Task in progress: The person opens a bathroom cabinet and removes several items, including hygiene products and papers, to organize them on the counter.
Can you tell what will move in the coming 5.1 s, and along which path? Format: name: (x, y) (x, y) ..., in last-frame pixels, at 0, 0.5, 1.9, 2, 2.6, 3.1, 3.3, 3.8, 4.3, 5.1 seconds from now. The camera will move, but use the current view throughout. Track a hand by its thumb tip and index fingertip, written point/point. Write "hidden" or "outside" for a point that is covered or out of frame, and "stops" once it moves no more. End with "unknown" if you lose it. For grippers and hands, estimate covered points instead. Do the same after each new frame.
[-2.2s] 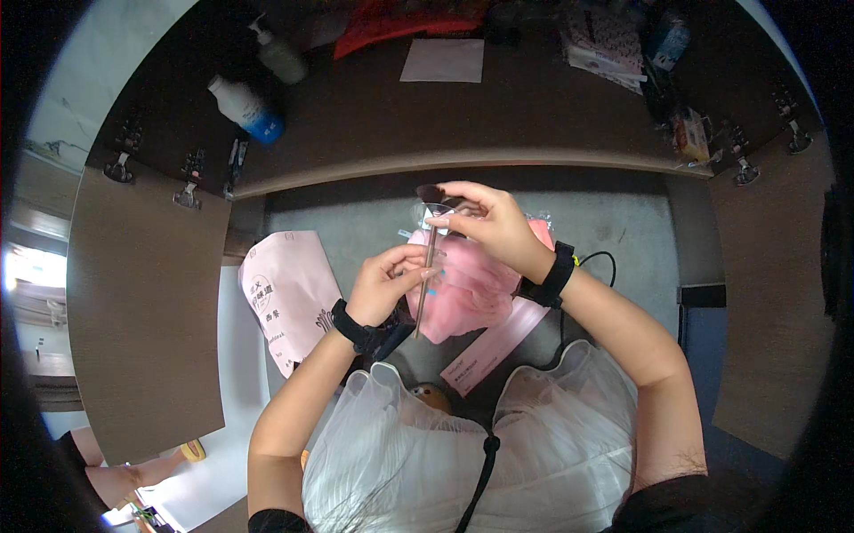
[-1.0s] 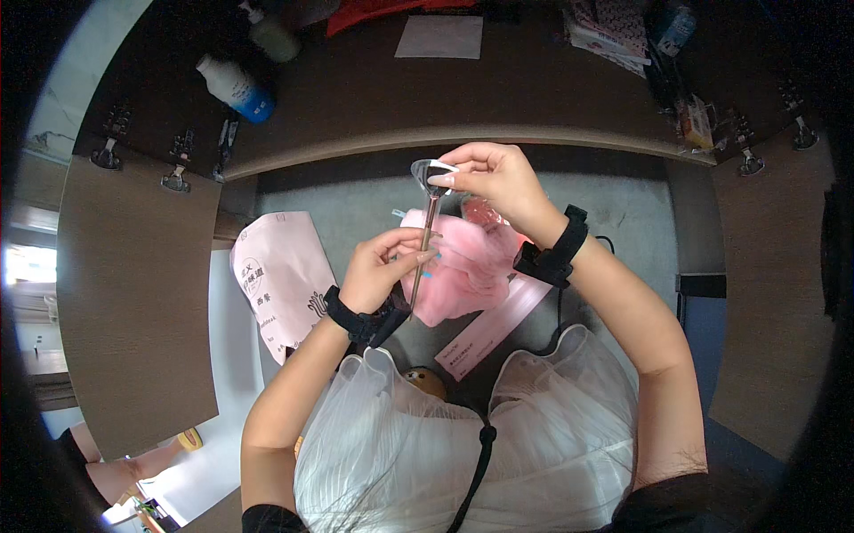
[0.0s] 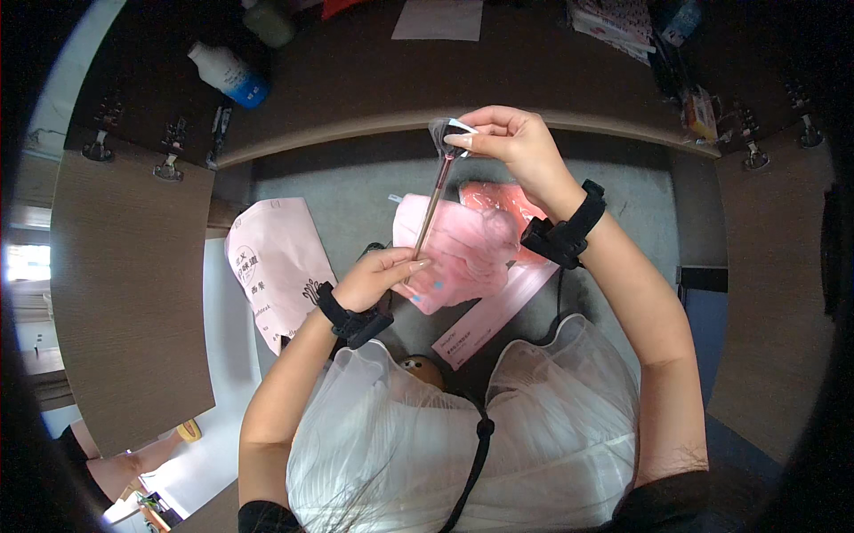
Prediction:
fan-shaped makeup brush: (435, 197) (429, 206) (420, 218) (415, 216) (352, 233) (356, 227) stops
white instruction booklet with black band: (439, 13) (439, 13) (439, 13) (439, 13) (439, 13) (439, 13) (439, 13) (439, 13) outside (463, 35)
left hand: (419, 262)/(432, 264) (415, 263)/(423, 279) (405, 267)/(415, 278) (403, 265)/(412, 276) (352, 278)/(348, 267) (331, 174)/(332, 164) (366, 126)/(357, 100) (404, 147)/(398, 93) (431, 80)/(427, 44) (444, 131)/(435, 99)
right hand: (457, 142)/(455, 130) (459, 151)/(452, 139) (467, 147)/(457, 149) (474, 140)/(464, 145) (483, 177)/(483, 185) (486, 150)/(488, 143) (493, 137)/(491, 124) (517, 144)/(515, 100) stops

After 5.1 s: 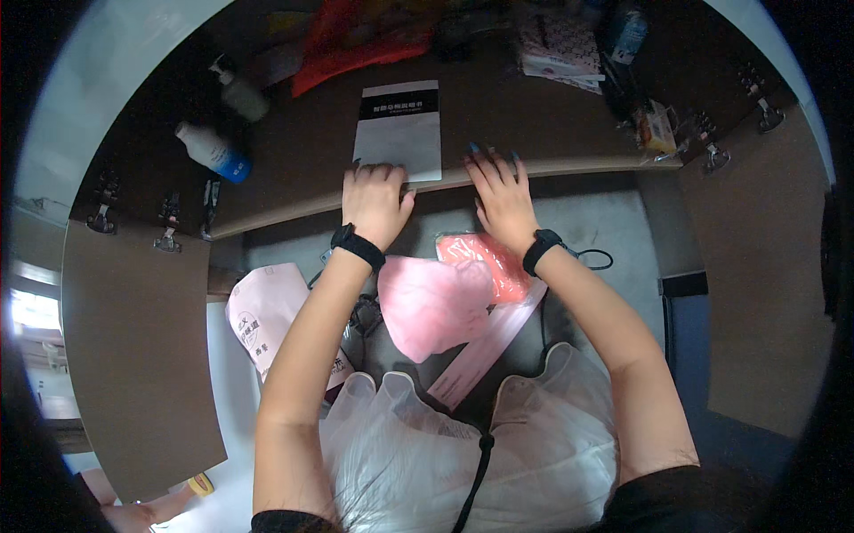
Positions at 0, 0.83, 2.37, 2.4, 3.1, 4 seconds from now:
white instruction booklet with black band: (399, 128) (351, 185) (423, 274) (422, 277) (354, 297) (332, 289)
left hand: (409, 197)/(398, 167) (329, 235)/(336, 225) (367, 295)/(377, 281) (377, 303)/(385, 288) (336, 327)/(338, 313) (331, 247)/(312, 198)
right hand: (484, 201)/(472, 162) (449, 202)/(446, 191) (451, 251)/(436, 238) (449, 252)/(435, 241) (489, 246)/(486, 253) (484, 201)/(485, 163)

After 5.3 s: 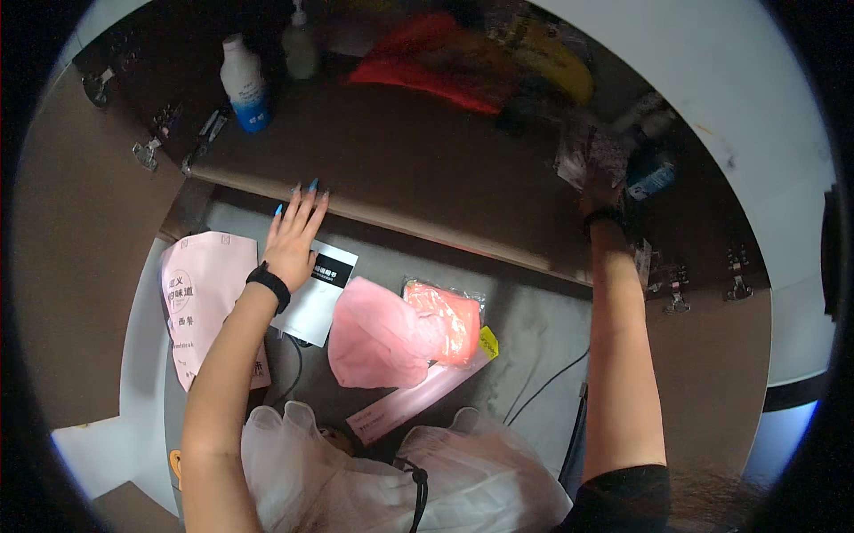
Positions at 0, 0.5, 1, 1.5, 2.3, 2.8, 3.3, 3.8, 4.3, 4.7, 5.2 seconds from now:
stack of patterned flat packets: (592, 153) (577, 149) (557, 180) (412, 282) (322, 323) (308, 321) (317, 328) stops
thin black stick in clear wrapper: hidden hidden hidden hidden (460, 319) (449, 319) (462, 325) (442, 312) (442, 318) (444, 323) (446, 324)
left hand: (308, 251)/(325, 196) (298, 254)/(314, 199) (316, 245)/(318, 194) (325, 242)/(367, 239) (278, 298)/(281, 285) (264, 300)/(265, 292) (283, 329)/(283, 308) (291, 358)/(296, 328) (272, 433)/(277, 437) (254, 430)/(268, 429) (176, 454)/(179, 452)
right hand: (579, 191)/(595, 169) (579, 192)/(585, 198) (564, 240)/(570, 233) (450, 321)/(442, 302) (480, 309)/(483, 295) (453, 329)/(459, 321) (455, 314)/(470, 313) (435, 297)/(443, 301) (440, 304)/(445, 301) (430, 305)/(433, 301) (433, 306)/(432, 300)

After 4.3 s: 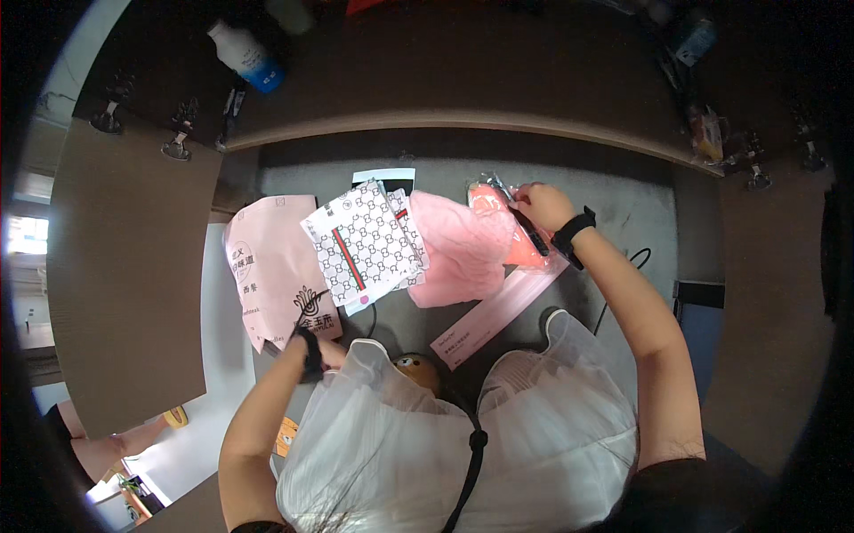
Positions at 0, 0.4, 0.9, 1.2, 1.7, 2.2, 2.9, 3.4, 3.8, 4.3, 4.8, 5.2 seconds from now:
thin black stick in clear wrapper: (522, 220) (520, 223) (523, 223) (527, 228) (519, 225) (500, 195) (499, 195) (494, 187) (529, 209) stops
pink printed bag: (279, 272) (279, 272) (279, 272) (279, 272) (275, 278) (300, 241) (313, 253) (287, 225) (283, 225) (306, 213) (287, 219) (287, 219)
orange and white soap packs: (707, 139) (707, 139) (707, 139) (707, 139) (707, 139) (707, 139) (707, 139) (707, 139) (707, 139) (707, 139) (707, 139) (718, 124)
left hand: (354, 366)/(362, 370) (337, 366)/(352, 363) (267, 405)/(272, 403) (316, 458)/(312, 458) (282, 320)/(264, 311) (324, 301)/(306, 274) (311, 227)/(295, 212) (257, 203)/(248, 169) (257, 275)/(252, 245) (301, 311)/(279, 273) (276, 310)/(244, 281) (236, 308)/(200, 297)
right hand: (516, 204)/(523, 201) (501, 204)/(505, 200) (504, 204)/(504, 199) (509, 210)/(513, 204) (508, 207)/(509, 199) (502, 221)/(506, 213) (498, 221)/(500, 214) (496, 218)/(496, 209) (482, 338)/(455, 317) outside/(585, 516) (668, 127)/(696, 119) (702, 146)/(719, 132)

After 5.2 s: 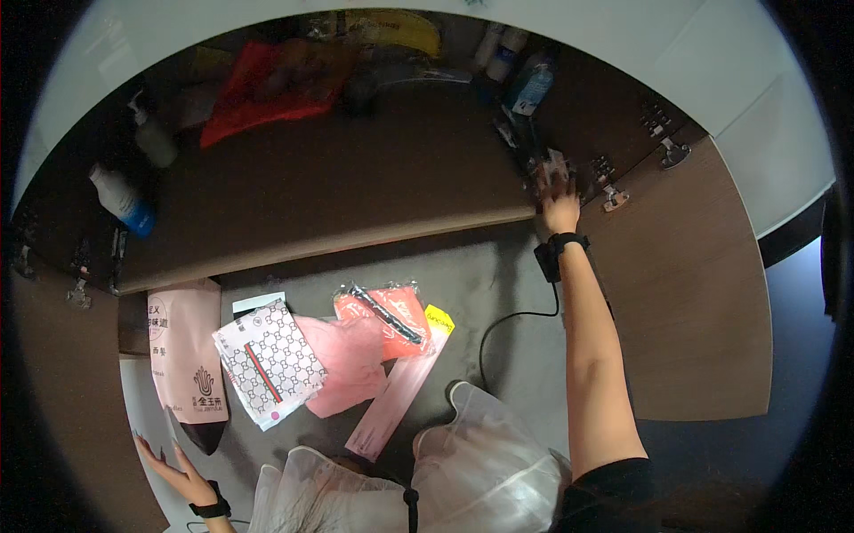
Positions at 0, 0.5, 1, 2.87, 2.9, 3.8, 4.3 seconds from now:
orange and white soap packs: (556, 169) (557, 176) (570, 160) (295, 385) (296, 388) (321, 458) (240, 401)
clear plastic wrapper strip: hidden hidden hidden (289, 312) (289, 316) (357, 259) (409, 253)
left hand: (171, 446)/(137, 439) (203, 425)/(177, 389) (345, 435)/(355, 404) (300, 401)/(276, 372) (302, 404)/(280, 370) (315, 469)/(293, 447) (245, 432)/(220, 385)
right hand: (545, 194)/(560, 175) (553, 194)/(564, 187) (595, 188)/(580, 175) (319, 355)/(302, 338) (321, 355)/(304, 341) (405, 227)/(387, 236) (445, 207)/(427, 209)

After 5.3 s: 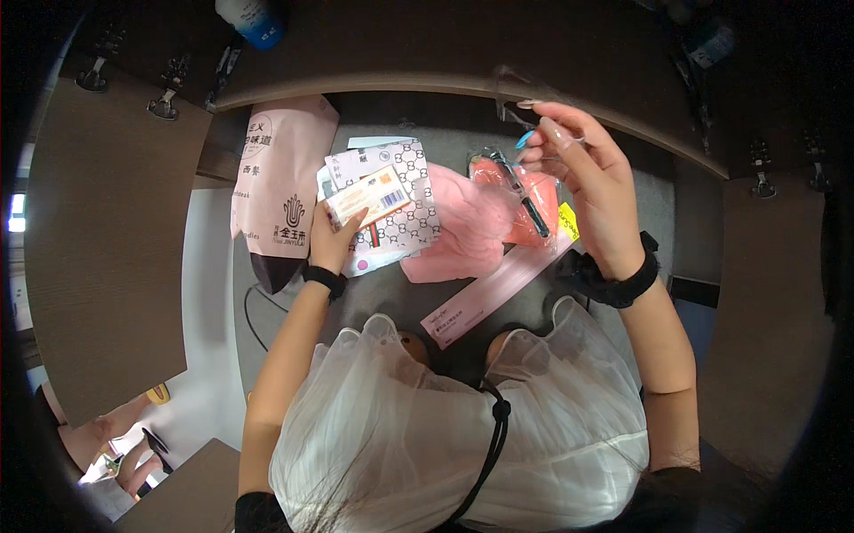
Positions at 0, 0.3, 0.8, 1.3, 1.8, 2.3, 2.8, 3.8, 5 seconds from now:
clear plastic wrapper strip: (523, 107) (487, 117) (438, 226) (335, 185) (391, 204) (383, 220) (375, 215) (397, 235) (408, 246)
left hand: (359, 212)/(340, 199) (352, 204)/(321, 179) (423, 255)/(430, 236) (335, 212)/(344, 200) (347, 215)/(399, 198) (361, 219)/(383, 208) (362, 221)/(382, 213) (381, 228)/(401, 216) (378, 223)/(392, 195)
right hand: (559, 132)/(537, 109) (523, 151)/(506, 126) (462, 211)/(448, 171) (516, 186)/(515, 138) (463, 210)/(430, 211) (462, 222)/(435, 209) (478, 199)/(466, 177) (435, 225)/(406, 238) (422, 263)/(420, 252)

